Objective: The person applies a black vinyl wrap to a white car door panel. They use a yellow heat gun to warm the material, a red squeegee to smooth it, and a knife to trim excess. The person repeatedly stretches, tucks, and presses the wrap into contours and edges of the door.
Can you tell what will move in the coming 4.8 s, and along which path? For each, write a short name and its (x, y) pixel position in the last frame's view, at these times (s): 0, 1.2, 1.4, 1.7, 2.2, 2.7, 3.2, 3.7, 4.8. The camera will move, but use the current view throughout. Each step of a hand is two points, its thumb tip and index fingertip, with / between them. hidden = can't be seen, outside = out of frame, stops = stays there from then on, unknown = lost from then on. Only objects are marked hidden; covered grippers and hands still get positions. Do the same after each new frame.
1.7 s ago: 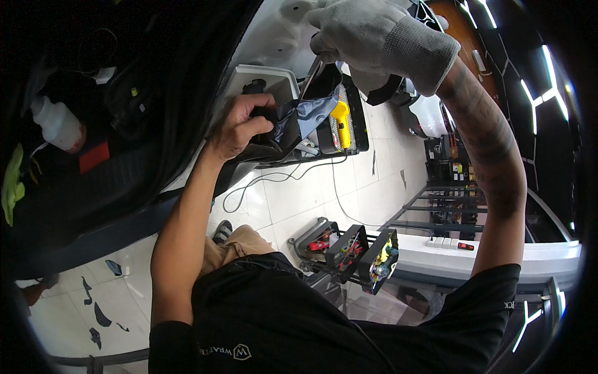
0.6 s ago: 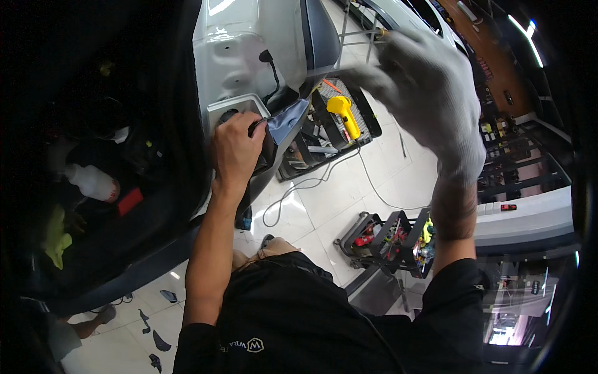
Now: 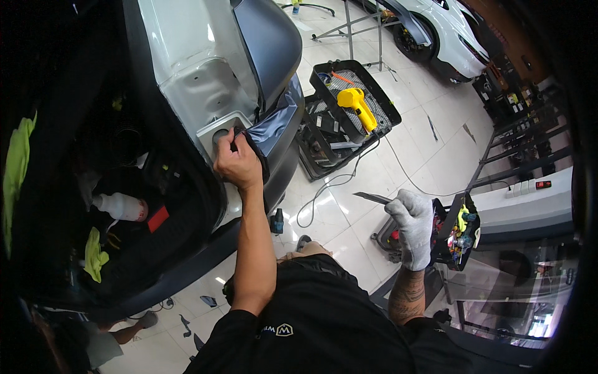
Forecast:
yellow heat gun: (356, 106) (356, 106) (356, 106) (356, 106) (356, 106) (356, 106) (356, 106) (356, 106) (352, 247)
slim utility knife: (375, 198) (249, 128) (222, 59) (254, 135) (337, 114) (401, 105) (370, 112) hidden (349, 128)
dark vinyl wrap film: (264, 136) (271, 148) (271, 144) (270, 150) (267, 150) (258, 169) (229, 164) (229, 164) (263, 177)
left hand: (237, 132)/(235, 132) (251, 136)/(252, 134) (248, 135)/(250, 132) (251, 134)/(250, 135) (240, 142)/(242, 144) (243, 173)/(229, 139) (232, 193)/(183, 172) (217, 236)/(205, 225) (250, 203)/(256, 165)
right hand: (381, 203)/(393, 214) (272, 133)/(264, 118) (260, 60)/(249, 39) (279, 140)/(270, 137) (268, 106)/(250, 92) (415, 120)/(410, 125) (374, 117)/(374, 119) (381, 112)/(383, 113) (332, 289)/(346, 265)

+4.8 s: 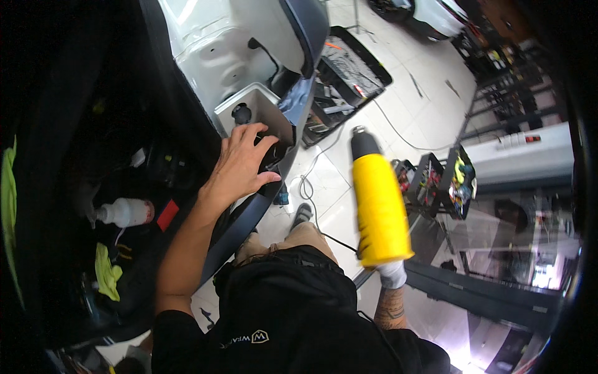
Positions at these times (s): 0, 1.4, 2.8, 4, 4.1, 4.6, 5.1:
yellow heat gun: (378, 206) (301, 251) (354, 76) stops
dark vinyl wrap film: (278, 150) (267, 157) (267, 157) (274, 162) (274, 162) (272, 160) (280, 161)
left hand: (272, 178)/(274, 138) (243, 202)/(242, 194) (252, 189)/(235, 159) (247, 181)/(242, 149) (248, 180)/(242, 149) (248, 180)/(241, 149) (264, 174)/(258, 153)
right hand: (363, 249)/(371, 225) (303, 303)/(306, 274) (307, 139)/(305, 135) (301, 149)/(306, 149) (302, 149)/(305, 149) (303, 136)/(311, 145) (321, 139)/(317, 137)

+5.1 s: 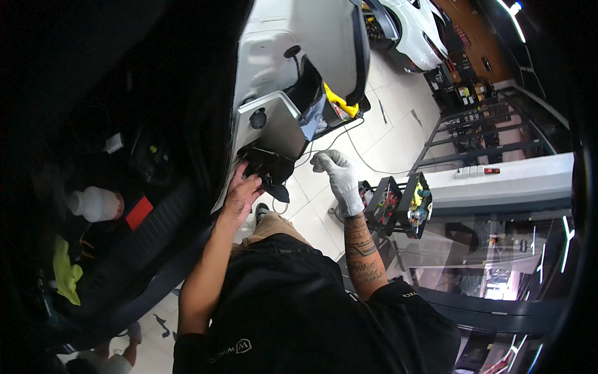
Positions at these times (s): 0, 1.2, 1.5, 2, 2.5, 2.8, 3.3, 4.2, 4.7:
dark vinyl wrap film: (274, 170) (285, 135) (272, 135) (264, 133) (275, 160) (273, 148) (274, 125) (283, 127) (284, 125)
left hand: (259, 181)/(250, 159) (265, 145)/(258, 140) (260, 134)/(256, 135) (253, 129)/(241, 140) (265, 151)/(275, 137) (269, 135)/(264, 125) (274, 142)/(276, 122) (288, 148)/(291, 129) (285, 144)/(292, 127)
right hand: (319, 155)/(314, 153) (313, 139)/(310, 131) (280, 163)/(299, 150) (265, 147)/(302, 130) (269, 170)/(293, 154) (296, 160)/(306, 149) (297, 161)/(296, 156) (288, 153)/(291, 150) (289, 159)/(294, 154)

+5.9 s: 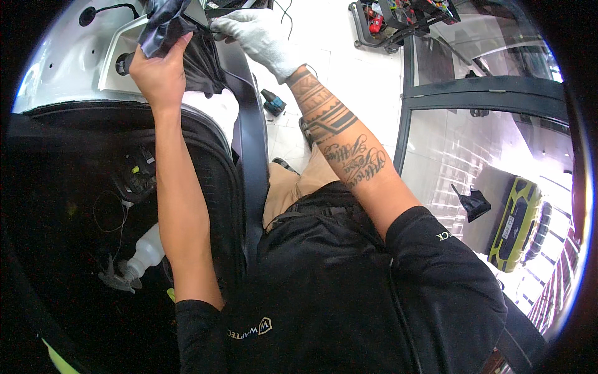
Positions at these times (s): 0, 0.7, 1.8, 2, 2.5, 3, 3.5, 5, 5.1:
dark vinyl wrap film: (166, 28) (175, 33) (177, 47) (165, 38) (179, 54) (179, 40) (172, 39) (182, 40) (182, 41)
left hand: (190, 31)/(174, 31) (188, 35)/(172, 32) (159, 31)/(157, 28) (166, 37)/(123, 38) (195, 47)/(181, 50) (204, 48)/(193, 51) (201, 50)/(190, 50) (195, 59)/(186, 73) (196, 59)/(186, 73)
right hand: (215, 30)/(212, 29) (202, 39)/(210, 27) (185, 27)/(203, 21) (179, 28)/(201, 23) (182, 11)/(191, 12) (190, 15)/(199, 8) (185, 10)/(190, 9) (215, 60)/(225, 62) (218, 62)/(227, 65)

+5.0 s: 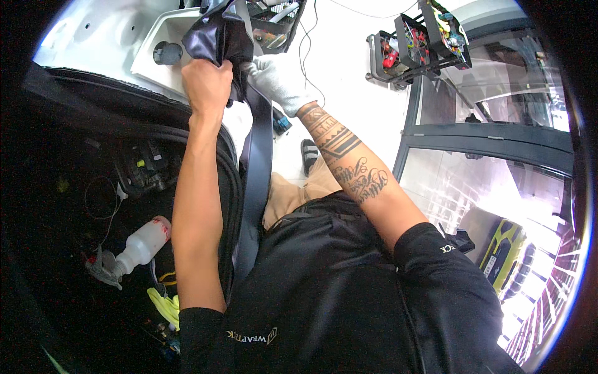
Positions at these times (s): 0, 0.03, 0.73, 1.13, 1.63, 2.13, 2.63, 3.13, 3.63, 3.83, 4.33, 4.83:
yellow heat gun: hidden hidden outside outside outside (358, 121) (332, 149) (332, 151) (327, 145) (327, 144) (319, 144) (321, 142)
dark vinyl wrap film: (219, 37) (218, 38) (212, 76) (231, 66) (228, 57) (219, 36) (214, 33) (223, 35) (226, 38) stops
left hand: (227, 60)/(214, 71) (228, 60)/(215, 72) (226, 71)/(215, 67) (225, 89)/(217, 80) (221, 74)/(209, 65) (223, 63)/(210, 60) (222, 60)/(212, 58) (220, 63)/(214, 54) (220, 65)/(218, 61) (222, 65)/(217, 61) (233, 75)/(222, 72) (230, 76)/(229, 71)
right hand: (246, 66)/(254, 70) (247, 68)/(255, 73) outside outside outside (353, 147)/(350, 134) (326, 181)/(326, 169) (325, 182)/(325, 170) (317, 177)/(319, 169) (317, 177)/(319, 168) (310, 178)/(314, 166) (310, 178)/(314, 164)

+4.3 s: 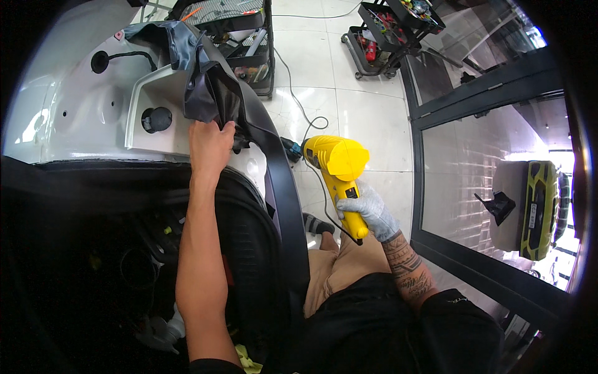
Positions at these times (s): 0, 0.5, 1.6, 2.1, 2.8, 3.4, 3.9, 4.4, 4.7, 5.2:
yellow heat gun: (338, 168) (339, 166) (351, 157) (355, 162) (376, 212) (376, 212) (376, 196) (405, 73) outside (215, 16)
dark vinyl wrap film: (211, 95) (213, 95) (211, 99) (204, 97) (206, 94) (206, 100) (207, 102) (222, 105) (209, 154) (215, 216)
left hand: (231, 126)/(219, 126) (228, 127)/(226, 123) (229, 130)/(213, 122) (223, 120)/(213, 130) (215, 113)/(208, 128) (208, 119)/(205, 128) (202, 123)/(201, 132) (207, 123)/(206, 128) (205, 163)/(204, 162) (212, 198)/(204, 193)
right hand: (339, 205)/(340, 191) (339, 205)/(340, 189) (348, 203)/(345, 184) (357, 210)/(348, 187) (401, 263)/(388, 216) (411, 272)/(400, 215) (402, 268)/(381, 215) (445, 123)/(399, 107) outside (232, 12)/(232, 9)

